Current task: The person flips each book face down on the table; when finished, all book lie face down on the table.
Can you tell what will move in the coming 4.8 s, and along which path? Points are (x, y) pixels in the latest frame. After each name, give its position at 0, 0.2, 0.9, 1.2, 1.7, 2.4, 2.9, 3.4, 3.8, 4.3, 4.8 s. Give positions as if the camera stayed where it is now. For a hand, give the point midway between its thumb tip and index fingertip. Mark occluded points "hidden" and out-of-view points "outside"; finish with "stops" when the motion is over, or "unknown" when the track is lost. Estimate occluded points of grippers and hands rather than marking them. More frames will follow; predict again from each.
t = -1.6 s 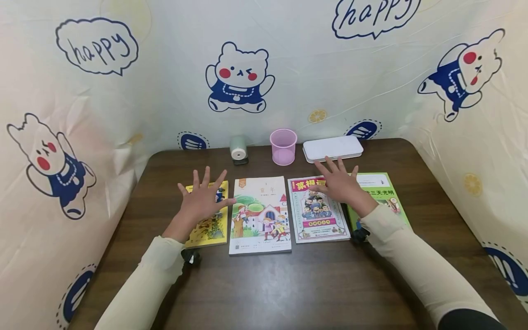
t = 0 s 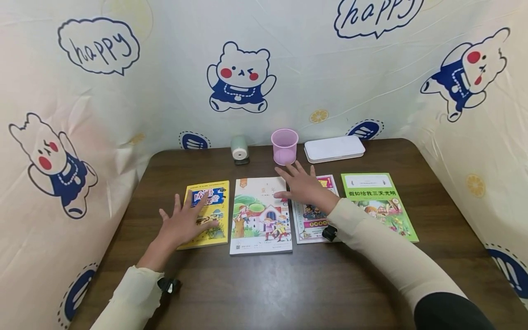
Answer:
left hand: (204, 207) (201, 210) (193, 223) (192, 228) unknown

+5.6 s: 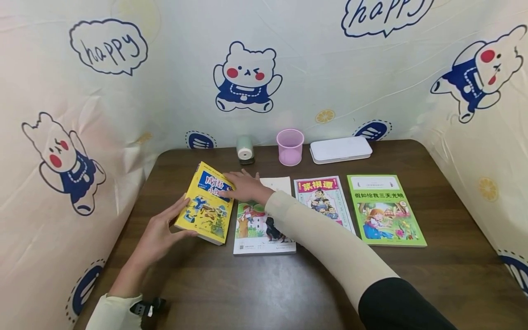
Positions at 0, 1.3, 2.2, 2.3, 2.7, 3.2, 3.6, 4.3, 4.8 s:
left hand: (185, 216) (190, 214) (202, 223) (204, 223) (210, 226) (214, 231) (215, 233) (215, 236) unknown
right hand: (213, 183) (200, 162) (209, 171) (211, 173) (216, 179) (219, 186) (220, 189) stops

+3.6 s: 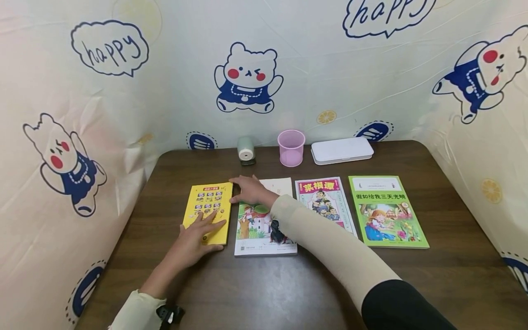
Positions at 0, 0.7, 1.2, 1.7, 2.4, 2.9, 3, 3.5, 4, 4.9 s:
right hand: (221, 190) (221, 192) (225, 190) (234, 189) (248, 188) (261, 187) (264, 187) (277, 185) stops

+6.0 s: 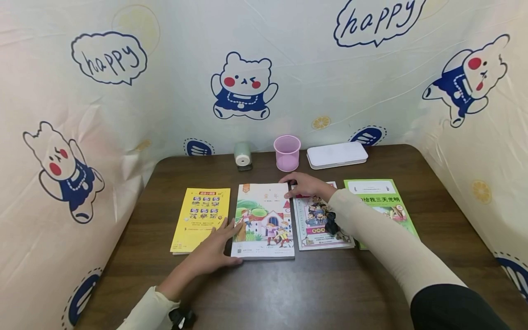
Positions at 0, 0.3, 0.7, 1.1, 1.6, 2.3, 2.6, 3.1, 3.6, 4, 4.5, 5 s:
white book with house illustration: (263, 220) (263, 219) (264, 218) (263, 216) (262, 215) (261, 214) (261, 214) (258, 211) (246, 211) (245, 211) (250, 210) (259, 209)
left hand: (236, 242) (236, 239) (237, 234) (236, 229) (236, 227) (235, 228) (236, 228) (237, 225) (231, 225) (238, 227) (244, 225) (255, 225)
right hand: (274, 189) (274, 189) (275, 189) (274, 189) (271, 189) (253, 184) (246, 180) (235, 166) (231, 162) (236, 163) (242, 163) (252, 164)

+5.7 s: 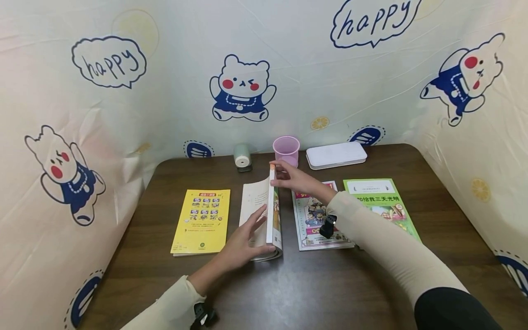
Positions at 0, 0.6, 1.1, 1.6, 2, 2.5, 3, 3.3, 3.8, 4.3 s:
left hand: (265, 227) (265, 238) (266, 243) (268, 244) (262, 243) (256, 244) stops
right hand: (263, 173) (269, 177) (275, 180) (280, 184) (275, 184) (271, 187) (271, 188) (272, 188) (284, 187) (300, 186)

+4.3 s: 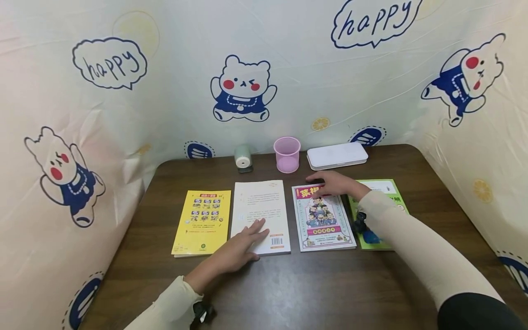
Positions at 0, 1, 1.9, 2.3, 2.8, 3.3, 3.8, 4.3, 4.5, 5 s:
left hand: (257, 245) (258, 247) (293, 237) (300, 240) (300, 239) (302, 235) (300, 225) (300, 220) stops
right hand: (302, 188) (322, 190) (322, 191) (322, 190) (322, 190) (322, 190) (322, 190) (321, 190) (321, 189) (317, 186)

